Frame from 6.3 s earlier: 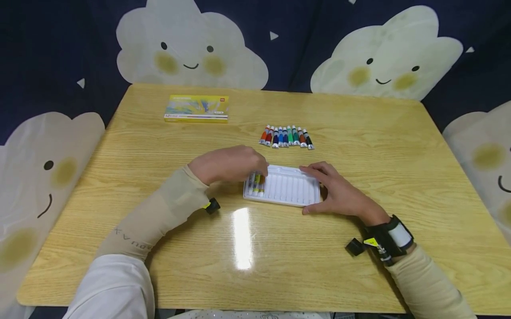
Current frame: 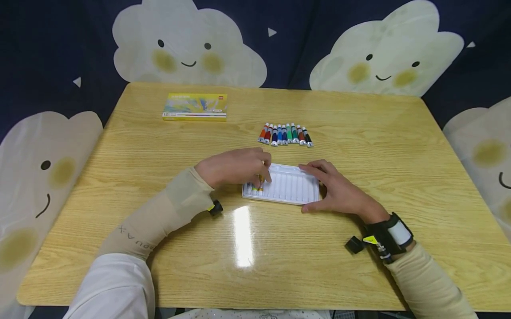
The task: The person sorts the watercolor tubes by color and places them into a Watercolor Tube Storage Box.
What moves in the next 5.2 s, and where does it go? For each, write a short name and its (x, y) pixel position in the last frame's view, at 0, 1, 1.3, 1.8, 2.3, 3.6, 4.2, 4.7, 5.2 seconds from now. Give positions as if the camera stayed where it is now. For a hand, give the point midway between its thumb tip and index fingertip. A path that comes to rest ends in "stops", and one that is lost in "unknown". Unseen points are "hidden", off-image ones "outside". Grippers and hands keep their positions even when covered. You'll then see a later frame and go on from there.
left hand: (268, 185) (265, 186) (265, 186) (266, 186) (265, 185) (254, 195) stops

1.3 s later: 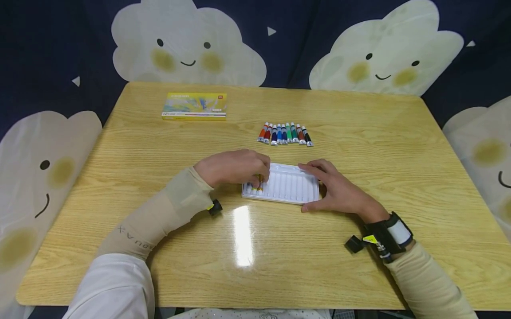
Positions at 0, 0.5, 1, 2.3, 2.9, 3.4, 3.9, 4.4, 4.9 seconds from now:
left hand: (265, 186) (265, 185) (265, 185) (254, 195) (253, 196) (256, 192) (254, 193) (257, 192) (262, 192)

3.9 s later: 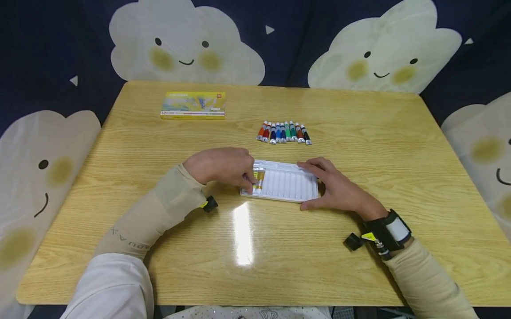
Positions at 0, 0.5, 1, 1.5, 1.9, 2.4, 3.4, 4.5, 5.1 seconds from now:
left hand: (252, 192) (255, 191) (261, 191) (262, 191) (262, 190) (260, 189) (261, 184) (270, 131) (267, 134)

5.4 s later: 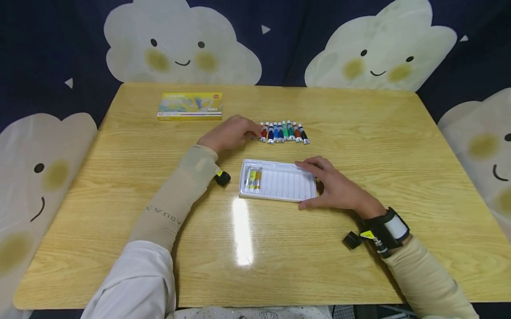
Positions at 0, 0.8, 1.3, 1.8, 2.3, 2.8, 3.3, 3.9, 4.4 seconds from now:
orange paint tube: (258, 132) (254, 135) (253, 135) (251, 132) (251, 133) (256, 139) (263, 150) (264, 177) (264, 182)
left hand: (261, 136) (258, 137) (256, 136) (259, 133) (259, 129) (262, 132) (266, 148) (268, 171) (269, 178)

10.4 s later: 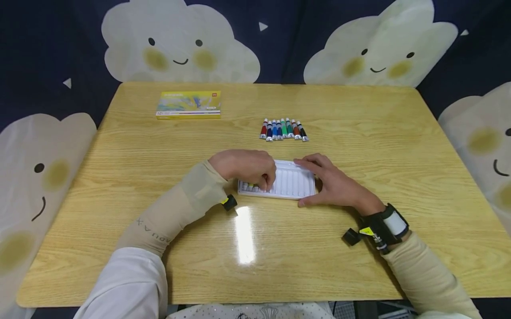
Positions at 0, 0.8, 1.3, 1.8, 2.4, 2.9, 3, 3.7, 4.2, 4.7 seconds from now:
left hand: (269, 188) (270, 174) (268, 178) (269, 180) (275, 180) (274, 150) (273, 146) (268, 131) stops

